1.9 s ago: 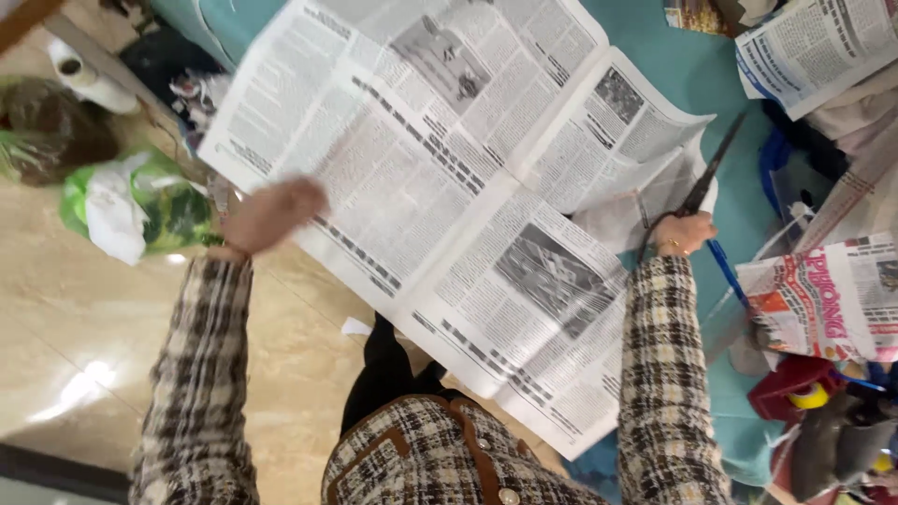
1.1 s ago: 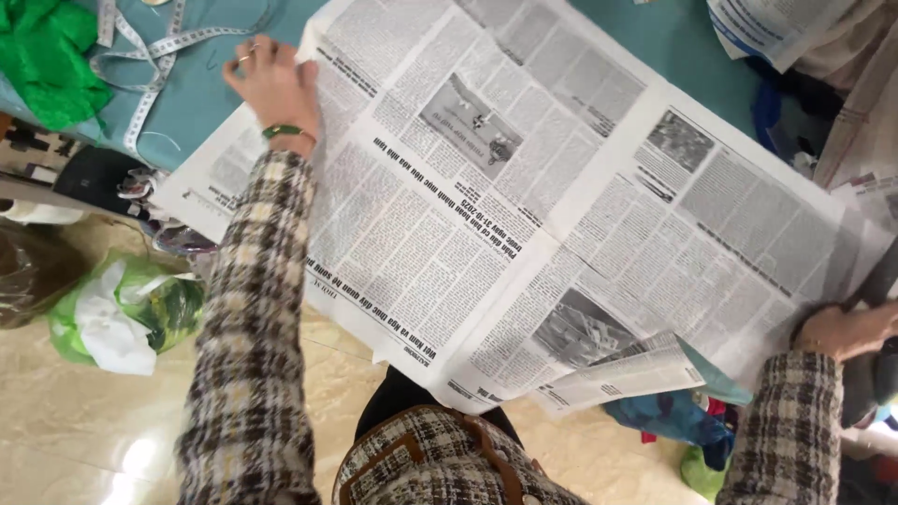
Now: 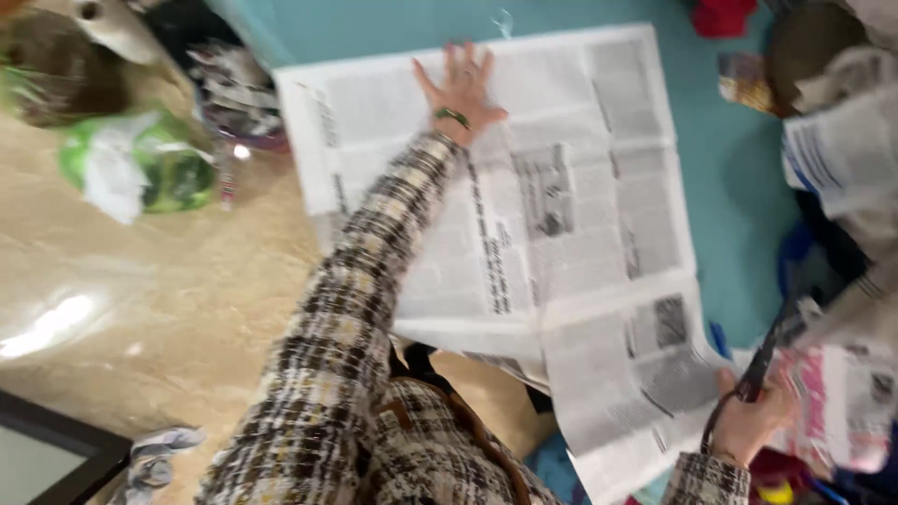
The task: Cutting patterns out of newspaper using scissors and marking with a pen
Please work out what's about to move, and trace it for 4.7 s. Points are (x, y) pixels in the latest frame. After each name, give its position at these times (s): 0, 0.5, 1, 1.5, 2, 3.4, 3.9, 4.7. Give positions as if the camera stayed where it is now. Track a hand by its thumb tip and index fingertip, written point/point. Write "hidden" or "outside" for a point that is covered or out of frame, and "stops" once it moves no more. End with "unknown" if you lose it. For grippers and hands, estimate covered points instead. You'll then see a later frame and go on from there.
large black scissors: (758, 365) (720, 384) (597, 289) (605, 328) (604, 397) (585, 358) (585, 356) (590, 327)
newspaper half with bold headlines: (414, 245) (417, 182) (449, 161) (446, 191) (449, 199) (439, 204) stops
newspaper half with text columns and small photos: (610, 267) (605, 240) (623, 242) stops
left hand: (519, 121)/(491, 51) (531, 42)/outside (593, 213)/(597, 161) (501, 294)/(534, 285) (512, 332)/(541, 299) (503, 339)/(545, 310) (496, 335)/(543, 310) (503, 349)/(545, 322)
right hand: (719, 375)/(745, 389) (689, 410)/(717, 400) (587, 323)/(607, 280) (606, 340)/(601, 315) (628, 420)/(595, 372) (592, 387)/(589, 352) (594, 387)/(588, 354) (613, 355)/(592, 313)

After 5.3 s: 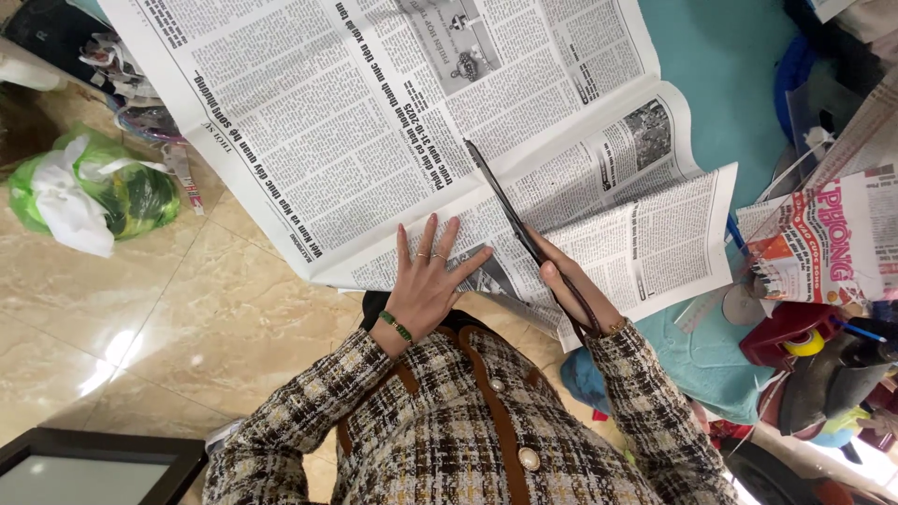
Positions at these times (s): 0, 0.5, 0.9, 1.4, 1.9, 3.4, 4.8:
large black scissors: (523, 236) (526, 232) (517, 220) (495, 197) (473, 164) (429, 91) (384, 7)
newspaper half with bold headlines: (326, 154) (326, 154) (342, 148) (332, 148) (323, 141) (331, 134) (331, 134)
newspaper half with text columns and small photos: (578, 133) (578, 133) (583, 128) (571, 118) (563, 110) (540, 64) (540, 64)
left hand: (465, 286)/(490, 249) (483, 266)/(495, 192) (436, 79)/(431, 30) (417, 66)/(419, 25) (397, 58)/(396, 17) outside outside
right hand: (547, 258)/(522, 218) (543, 261)/(523, 216) (533, 250)/(519, 208) (507, 230)/(502, 189) (478, 187)/(477, 155) (434, 124)/(447, 93) (386, 33)/(400, 14)

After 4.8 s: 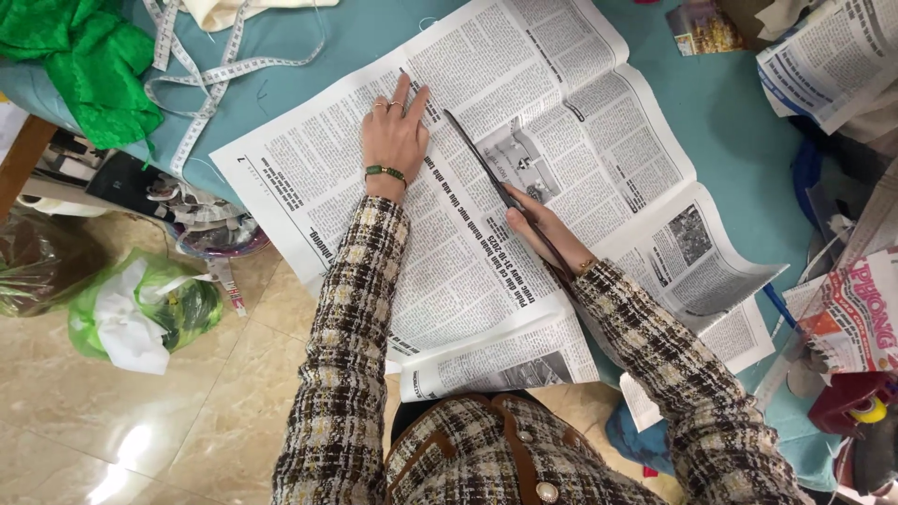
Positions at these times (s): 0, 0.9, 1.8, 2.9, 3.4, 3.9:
large black scissors: (501, 189) (481, 156) (471, 140) (689, 153) (757, 210) (755, 182)
newspaper half with bold headlines: (421, 267) (421, 267) (421, 267) (402, 234) (391, 245) (405, 260)
left hand: (418, 120)/(424, 86) (409, 118)/(408, 82) (407, 113)/(406, 79) (441, 136)/(415, 125) (489, 252)/(471, 227) (575, 337)/(578, 290)
right hand: (506, 212)/(501, 183) (471, 168)/(463, 141) (449, 143)/(452, 124) (810, 202)/(815, 141) (795, 254)/(835, 224) (806, 231)/(778, 221)

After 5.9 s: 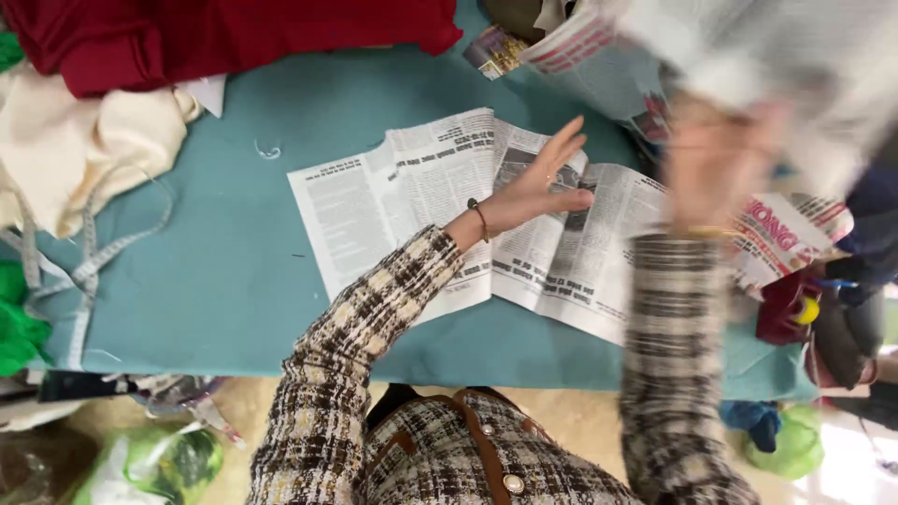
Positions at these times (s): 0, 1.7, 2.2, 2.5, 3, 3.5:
newspaper half with bold headlines: (484, 224) (570, 213) (563, 166) (512, 157) (466, 145) (466, 145)
newspaper half with text columns and small photos: (744, 70) (78, 160) (156, 169) (162, 228) (212, 176) (212, 176)
left hand: (584, 186)/(572, 115) (260, 238)/(262, 221) (274, 207)/(273, 202) (289, 240)/(262, 234) (377, 263)/(367, 252) (406, 278)/(407, 265)
right hand: (767, 125)/(749, 118) (755, 170)/(771, 155) (394, 265)/(407, 220) (443, 251)/(454, 217) (661, 216)/(657, 230) (652, 213)/(647, 222)

